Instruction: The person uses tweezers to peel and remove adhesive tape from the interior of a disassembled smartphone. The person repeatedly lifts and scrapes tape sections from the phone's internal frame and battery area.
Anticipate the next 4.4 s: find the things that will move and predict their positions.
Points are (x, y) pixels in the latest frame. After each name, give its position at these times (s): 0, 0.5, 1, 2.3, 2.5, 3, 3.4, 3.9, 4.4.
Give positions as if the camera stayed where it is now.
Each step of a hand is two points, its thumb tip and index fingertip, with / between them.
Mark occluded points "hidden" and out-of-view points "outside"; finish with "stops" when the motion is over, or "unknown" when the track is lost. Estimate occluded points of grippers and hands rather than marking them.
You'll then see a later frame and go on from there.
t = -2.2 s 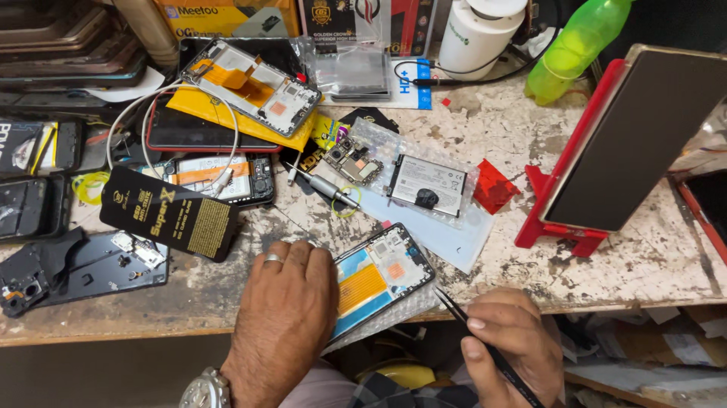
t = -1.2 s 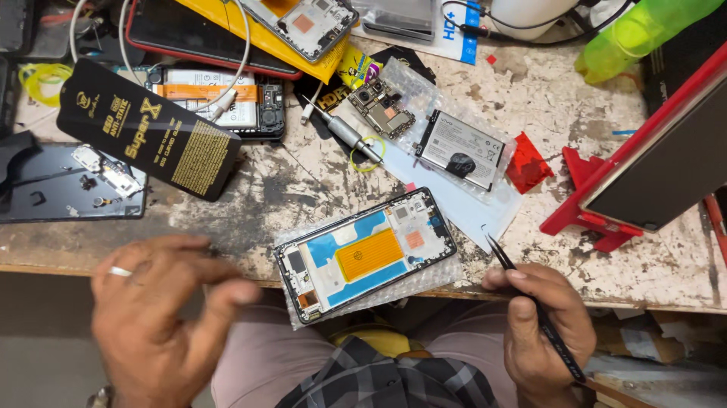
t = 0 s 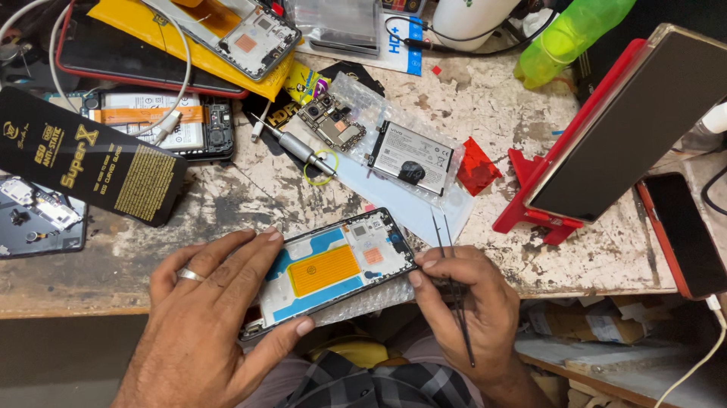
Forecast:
black tweezers: (456, 290) (459, 291) (487, 316) (489, 318) (488, 318) (484, 313) (484, 317) (486, 320) (490, 321)
phone frame with blue adhesive and orange flex cable: (327, 271) (329, 271) (330, 264) (361, 250) (362, 251) stops
bubble wrap sheet: (363, 301) (363, 301) (360, 303) (398, 289) stops
left hand: (305, 323)/(271, 241) (304, 326)/(272, 243) (323, 313)/(288, 225) (370, 296)/(345, 211) (370, 296)/(344, 211) (370, 296)/(347, 216) stops
right hand: (415, 275)/(435, 265) (416, 279)/(438, 265) (462, 311)/(467, 270) (445, 297)/(450, 291) (444, 298)/(450, 290) (445, 291)/(450, 285) (445, 295)/(451, 290) stops

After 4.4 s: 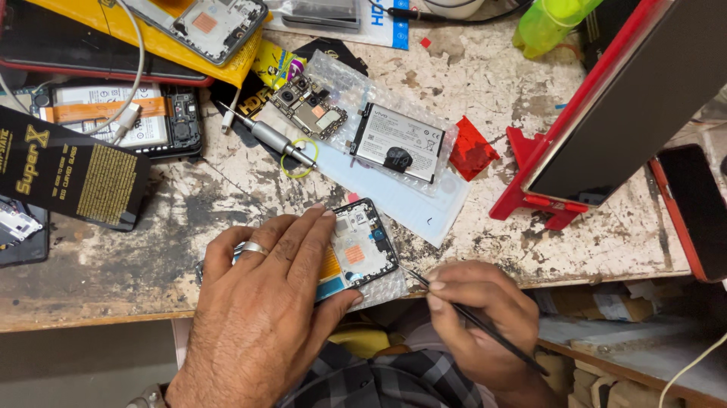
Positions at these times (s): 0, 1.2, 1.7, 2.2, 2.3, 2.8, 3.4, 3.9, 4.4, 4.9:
black tweezers: (477, 322) (526, 304) (528, 307) (507, 308) (501, 315) (475, 303) (468, 306) stops
phone frame with blue adhesive and orange flex cable: (337, 254) (309, 274) (309, 274) (309, 274) (309, 274) (309, 274) (313, 256) (314, 253) (317, 252) (321, 252)
left hand: (349, 299)/(322, 215) (395, 273)/(380, 268) (394, 278)/(385, 261) (362, 387)/(342, 375) (348, 398)/(341, 375) (336, 313)/(301, 239) (338, 303)/(302, 215) stops
right hand: (435, 293)/(441, 289) (497, 298)/(501, 284) (500, 299)/(503, 285) (468, 306)/(480, 289) (451, 308)/(462, 291) (425, 297)/(429, 288) (421, 299)/(430, 294) (419, 300)/(425, 294) (423, 297)/(431, 291) (417, 297)/(425, 290)

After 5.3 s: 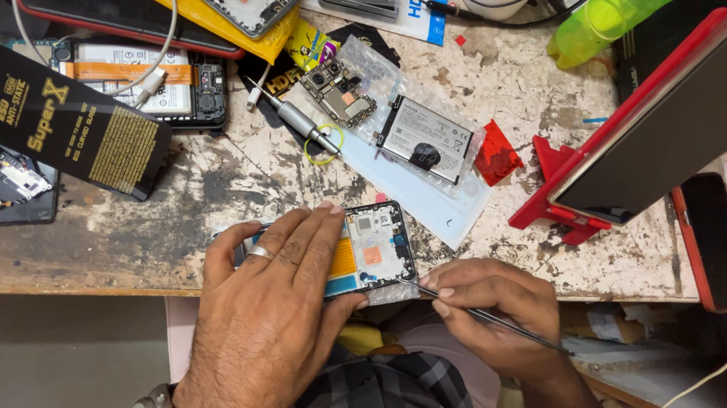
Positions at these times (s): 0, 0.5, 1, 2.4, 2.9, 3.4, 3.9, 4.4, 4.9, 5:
black tweezers: (486, 317) (488, 317) (490, 316) (488, 313) (505, 314) (476, 350) (441, 356) (434, 355) stops
phone frame with blue adhesive and orange flex cable: (348, 252) (349, 250) (347, 251) (349, 252) (338, 249) (297, 233) stops
bubble wrap sheet: (389, 294) (389, 294) (389, 294) (389, 294) (370, 308) (220, 268) stops
left hand: (355, 300)/(332, 209) (355, 302)/(333, 209) (355, 302)/(333, 209) (354, 304)/(333, 210) (336, 297)/(337, 207) (331, 330)/(332, 301) (336, 324)/(340, 290) stops
right hand: (436, 305)/(453, 303) (439, 304)/(451, 301) (440, 303)/(454, 301) (440, 304)/(451, 298) (451, 297)/(463, 287) (423, 329)/(431, 312) (398, 324)/(405, 320) (392, 324)/(396, 317) stops

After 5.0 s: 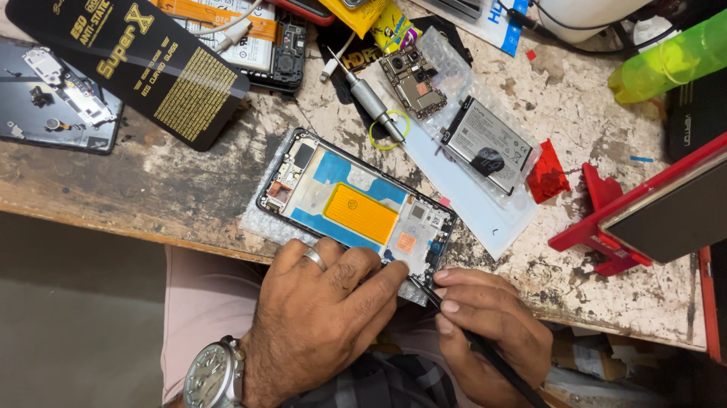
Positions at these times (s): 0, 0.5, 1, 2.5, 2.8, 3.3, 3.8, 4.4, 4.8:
black tweezers: (479, 345) (477, 343) (473, 342) (514, 337) (534, 336) (549, 333) (491, 353) (479, 344) (479, 340)
left hand: (390, 301)/(399, 264) (393, 300)/(400, 265) (391, 297)/(400, 264) (390, 296)/(395, 271) (392, 301)/(396, 282) (408, 292)/(403, 273) (401, 289)/(398, 272) (396, 288)/(401, 258) (312, 306)/(305, 297)
right hand: (440, 313)/(451, 308) (438, 310)/(451, 305) (434, 310)/(445, 306) (471, 306)/(489, 300) (493, 310)/(510, 301) (511, 310)/(528, 298) (450, 316)/(462, 282) (436, 308)/(450, 278) (437, 302)/(449, 274)

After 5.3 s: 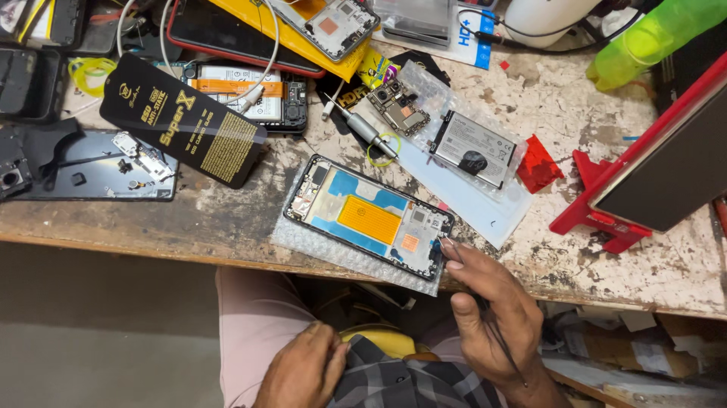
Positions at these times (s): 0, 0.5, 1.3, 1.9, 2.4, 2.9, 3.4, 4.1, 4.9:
black tweezers: (490, 320) (481, 329) (434, 316) (429, 312) (425, 309) (417, 314) (418, 317) (422, 326) (419, 320)
left hand: (339, 346)/(330, 342) (347, 346)/(335, 331) (347, 271)/(349, 248) (352, 276)/(350, 252) (353, 275)/(349, 251) (351, 275)/(349, 251) (348, 275)/(346, 251) (345, 273)/(343, 248) (343, 270)/(335, 255)
right hand: (452, 292)/(455, 267) (444, 297)/(453, 273) (405, 290)/(408, 283) (401, 291)/(407, 284) (401, 291)/(406, 284) (392, 294)/(398, 285) (394, 298)/(398, 289) (391, 297)/(400, 293) (387, 293)/(394, 287)

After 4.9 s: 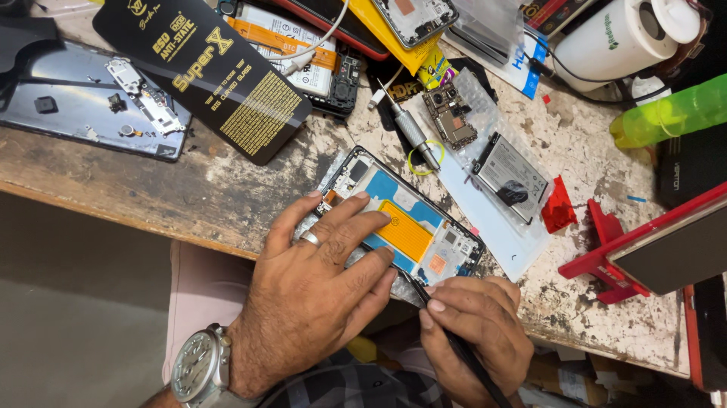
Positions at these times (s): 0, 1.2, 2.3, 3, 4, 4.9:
black tweezers: (459, 345) (462, 343) (454, 301) (446, 296) (449, 299) (451, 294)
left hand: (388, 281)/(381, 264) (386, 283)/(380, 262) (388, 285)/(399, 189) (373, 268)/(392, 178) (372, 263)/(388, 174) (374, 257)/(391, 173)
right hand: (419, 309)/(437, 307) (423, 307)/(443, 304) (415, 302)/(422, 277) (408, 290)/(409, 275) (411, 288)/(409, 273) (417, 290)/(416, 271)

